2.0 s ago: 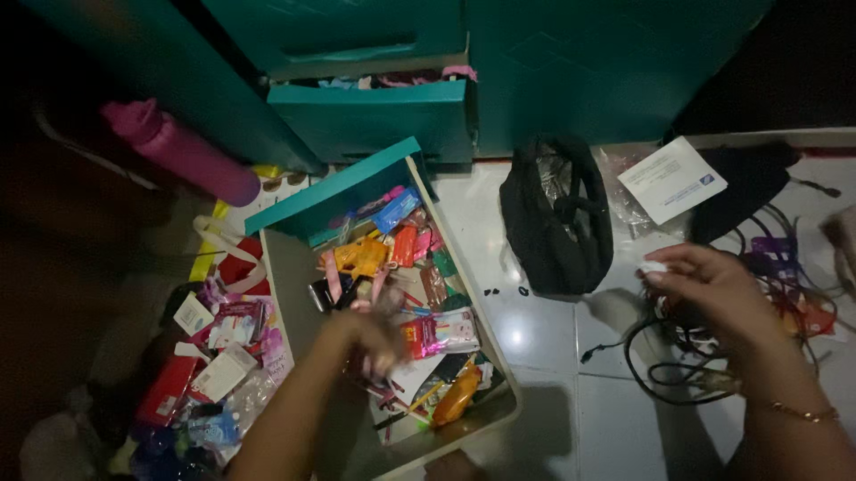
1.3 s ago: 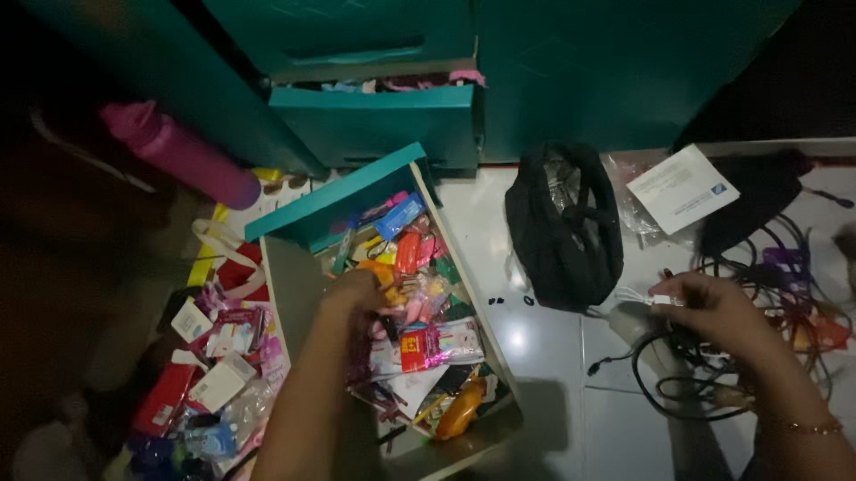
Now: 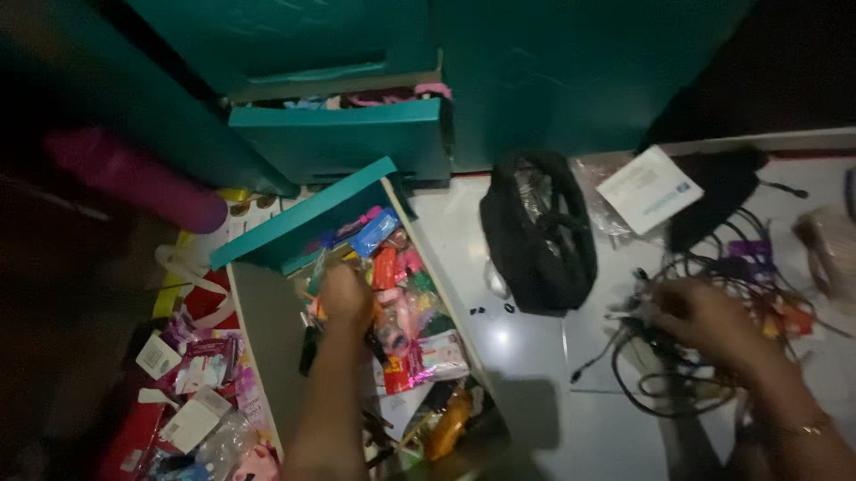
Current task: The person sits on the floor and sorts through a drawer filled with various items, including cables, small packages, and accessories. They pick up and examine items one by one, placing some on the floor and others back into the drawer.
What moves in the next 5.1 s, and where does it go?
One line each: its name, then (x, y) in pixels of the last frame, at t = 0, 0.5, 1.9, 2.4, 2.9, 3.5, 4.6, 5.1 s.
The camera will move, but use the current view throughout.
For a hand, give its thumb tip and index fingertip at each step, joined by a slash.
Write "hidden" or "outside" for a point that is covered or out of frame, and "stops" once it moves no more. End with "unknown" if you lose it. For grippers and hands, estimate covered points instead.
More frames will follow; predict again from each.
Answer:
white cable: (635, 314) (682, 306) stops
shiny pink and white packet: (421, 361) (421, 361) (390, 365) (341, 273) (374, 292) (321, 252) (337, 253) (343, 277)
orange plastic case: (448, 424) (448, 424) (448, 424) (448, 424) (448, 411) (416, 363) (328, 293) (305, 361)
crumpled orange wrapper: (321, 307) (302, 263) stops
left hand: (357, 270)/(352, 259) (436, 230)/(424, 202) (438, 390)/(443, 340) (324, 259)/(312, 222) (430, 400)/(438, 376) (343, 301)/(343, 299) (342, 323)/(348, 297) (316, 316)/(301, 279)
right hand: (647, 313)/(648, 298) (523, 298)/(532, 224) (577, 359)/(571, 303) (583, 352)/(580, 303) (518, 469)/(480, 408) (495, 459)/(474, 410) (475, 452)/(463, 421) (465, 474)/(457, 377)

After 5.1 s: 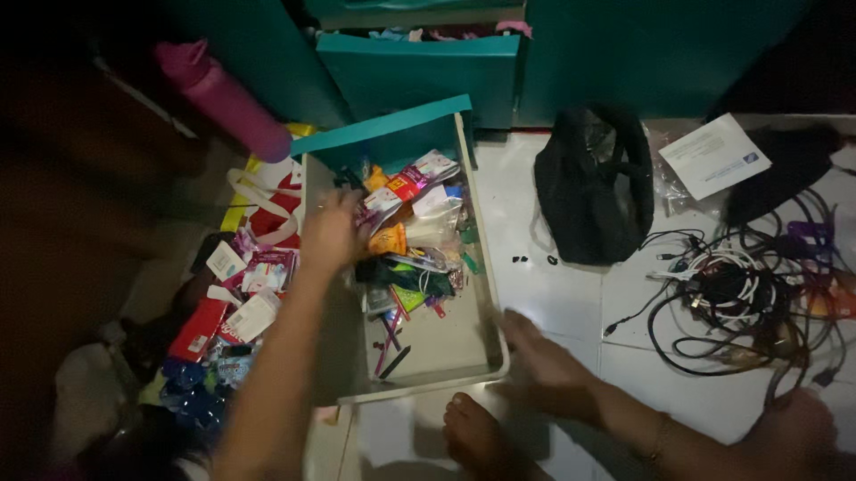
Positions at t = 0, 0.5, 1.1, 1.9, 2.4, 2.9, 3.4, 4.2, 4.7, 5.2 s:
plastic drawer with teal front: (399, 254) (393, 254) (308, 237) (394, 273) stops
black foil-lined bag: (594, 186) (594, 186) (594, 186) (594, 186) (590, 172) (576, 199) (589, 238) (649, 215) (687, 220) (674, 227)
shiny pink and white packet: (405, 184) (383, 192) stops
left hand: (366, 234)/(357, 198) (316, 368)/(302, 356) (233, 354)/(218, 357) (591, 170)/(575, 130) (624, 209)/(617, 189) (633, 256)/(622, 229) (598, 286)/(579, 278) (630, 233)/(638, 153) (736, 238)/(831, 99) (702, 228)/(765, 106)
right hand: (491, 386)/(493, 304) (464, 356)/(471, 293) (421, 333)/(417, 298) (735, 283)/(726, 269) (728, 230)/(733, 213) (656, 238)/(658, 221) (686, 275)/(723, 257) (828, 167)/outside (699, 204)/(708, 171) (687, 241)/(689, 230)

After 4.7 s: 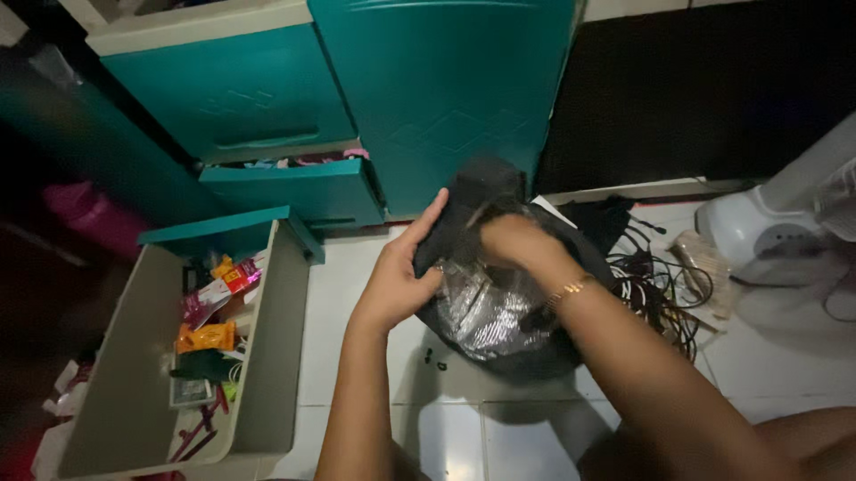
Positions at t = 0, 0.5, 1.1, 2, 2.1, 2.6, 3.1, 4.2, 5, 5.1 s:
black foil-lined bag: (506, 274) (506, 282) (500, 292) (481, 305) (476, 309) (472, 311) (477, 263) (463, 278) (327, 250) (339, 249)
small gold metal piece: hidden hidden (503, 281) (532, 258) (556, 261) hidden hidden hidden hidden hidden
left hand: (435, 273)/(445, 189) (438, 273)/(439, 195) (446, 286)/(443, 217) (455, 311)/(423, 297) (458, 325)/(438, 322) (409, 305)/(423, 307) (398, 257)/(409, 249) (454, 286)/(427, 270) (301, 312)/(318, 292) (311, 306)/(329, 288)
right hand: (486, 259)/(490, 236) (499, 289)/(502, 281) (509, 278)/(495, 282) (533, 250)/(534, 250) (551, 266)/(558, 265) (500, 339)/(499, 337) (475, 259)/(484, 232) (464, 233)/(461, 205) (511, 255)/(516, 237) (500, 249)/(505, 238)

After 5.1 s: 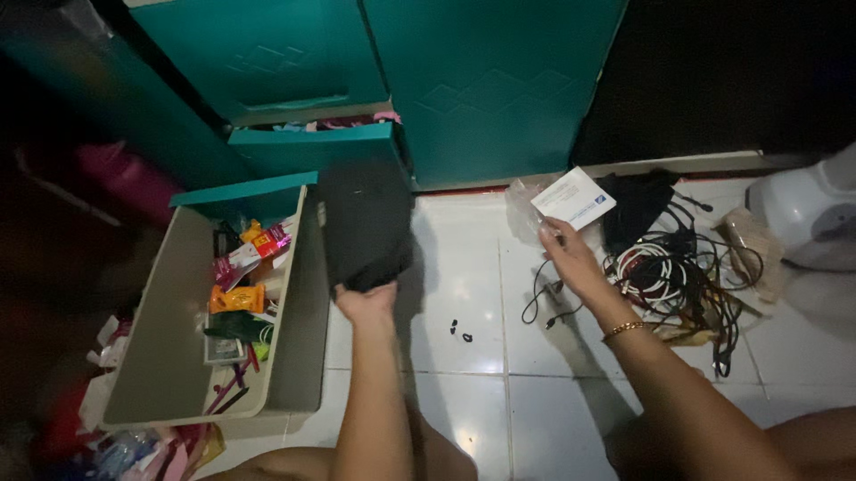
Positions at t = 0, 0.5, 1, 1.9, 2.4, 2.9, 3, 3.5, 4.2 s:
black foil-lined bag: (365, 224) (384, 201) (417, 210) (400, 217) (366, 143) (381, 213) (380, 223) (396, 256) (427, 271)
small black bits: (460, 331) (460, 331) (460, 331) (460, 331) (460, 331) (474, 328) (486, 322) hidden hidden
left hand: (338, 281)/(356, 263) (353, 324)/(384, 299) (359, 272)/(366, 267) (348, 246)/(363, 241) (364, 163)/(360, 139) (378, 225)/(371, 197) (392, 248)/(381, 219) (437, 248)/(422, 229) (522, 286)/(515, 283)
right hand: (537, 229)/(542, 217) (391, 195)/(403, 186) (406, 188)/(421, 185) (441, 125)/(425, 132) (474, 300)/(458, 285) (478, 350)/(481, 347) (491, 343)/(493, 344) (791, 298)/(802, 295) (588, 299)/(583, 286)

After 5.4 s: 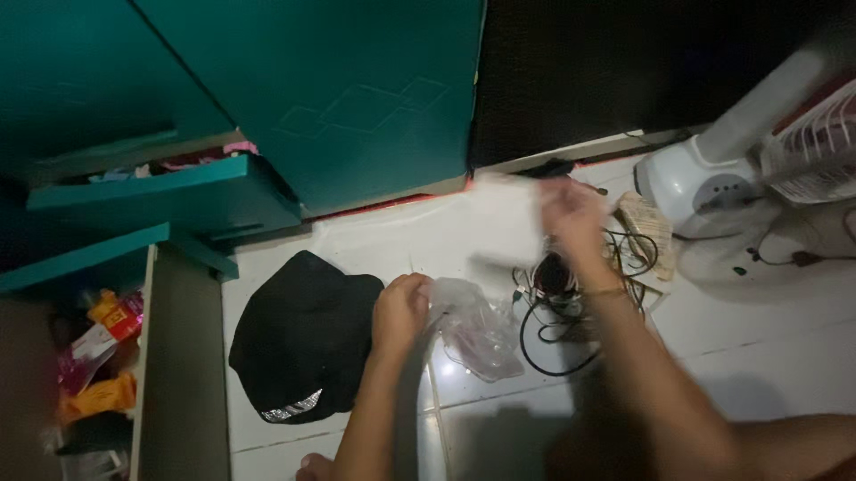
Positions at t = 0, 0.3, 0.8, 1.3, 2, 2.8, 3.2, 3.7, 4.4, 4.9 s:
white card with blue logo: (506, 218) (546, 201) (618, 172) stops
clear plastic bag with small pink logo: (441, 297) (434, 269) (441, 264) (434, 239) (438, 259) (442, 250) (432, 252) (426, 244) (361, 270) (370, 282)
clear plastic bag with large pink logo: (481, 337) (481, 337) (481, 337) (481, 337) (481, 337) (481, 337) (481, 337) (481, 337) (481, 337) (460, 340)
left hand: (422, 291)/(423, 279) (387, 275)/(391, 265) (362, 283)/(372, 275) (424, 268)/(419, 263) (416, 291)/(411, 271) (364, 215)/(357, 203) (371, 257)/(369, 251) (365, 283)/(370, 249) (312, 304)/(299, 287) (423, 343)/(413, 311)
right hand: (540, 204)/(535, 196) (612, 193)/(622, 158) (493, 238)/(503, 221) (457, 299)/(459, 285) (472, 255)/(474, 256) (515, 215)/(501, 212) (485, 236)/(492, 235) (466, 232)/(474, 230) (405, 292)/(382, 270) (482, 360)/(471, 322)

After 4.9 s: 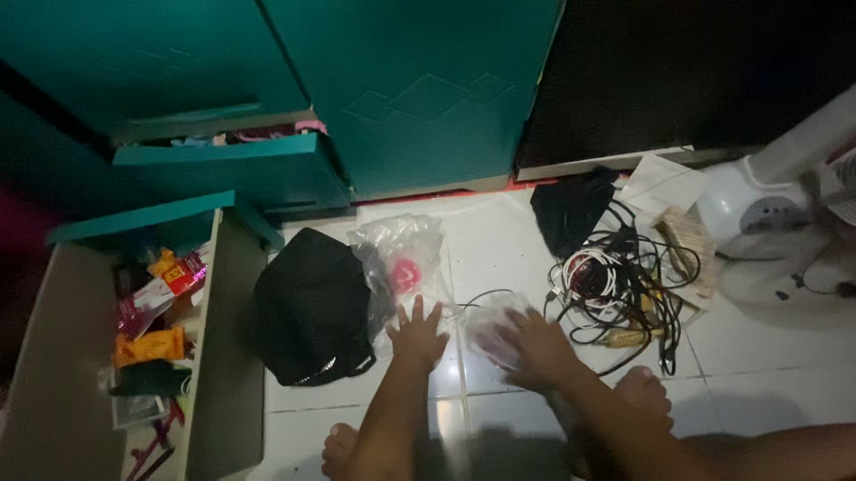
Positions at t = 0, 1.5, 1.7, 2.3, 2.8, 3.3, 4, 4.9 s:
black foil-lined bag: (314, 307) (314, 307) (314, 307) (314, 307) (314, 307) (314, 307) (328, 300) (285, 311)
clear plastic bag with small pink logo: (400, 270) (396, 234) (396, 234) (396, 234) (396, 234) (396, 234) (420, 254) (604, 224)
clear plastic bag with large pink logo: (496, 334) (545, 415) (512, 421) (464, 278) (460, 227) (467, 192) (471, 208) (657, 187)
left hand: (447, 336)/(439, 303) (444, 284)/(430, 230) (455, 286)/(442, 235) (366, 226)/(357, 216) (458, 318)/(430, 280) (437, 271)/(426, 241) (404, 332)/(359, 295) (365, 348)/(348, 305)
right hand: (506, 358)/(499, 320) (520, 264)/(519, 252) (502, 285)/(501, 256) (518, 230)/(521, 214) (509, 351)/(499, 309) (537, 299)/(539, 269) (456, 238)/(468, 223) (676, 199)/(696, 186)

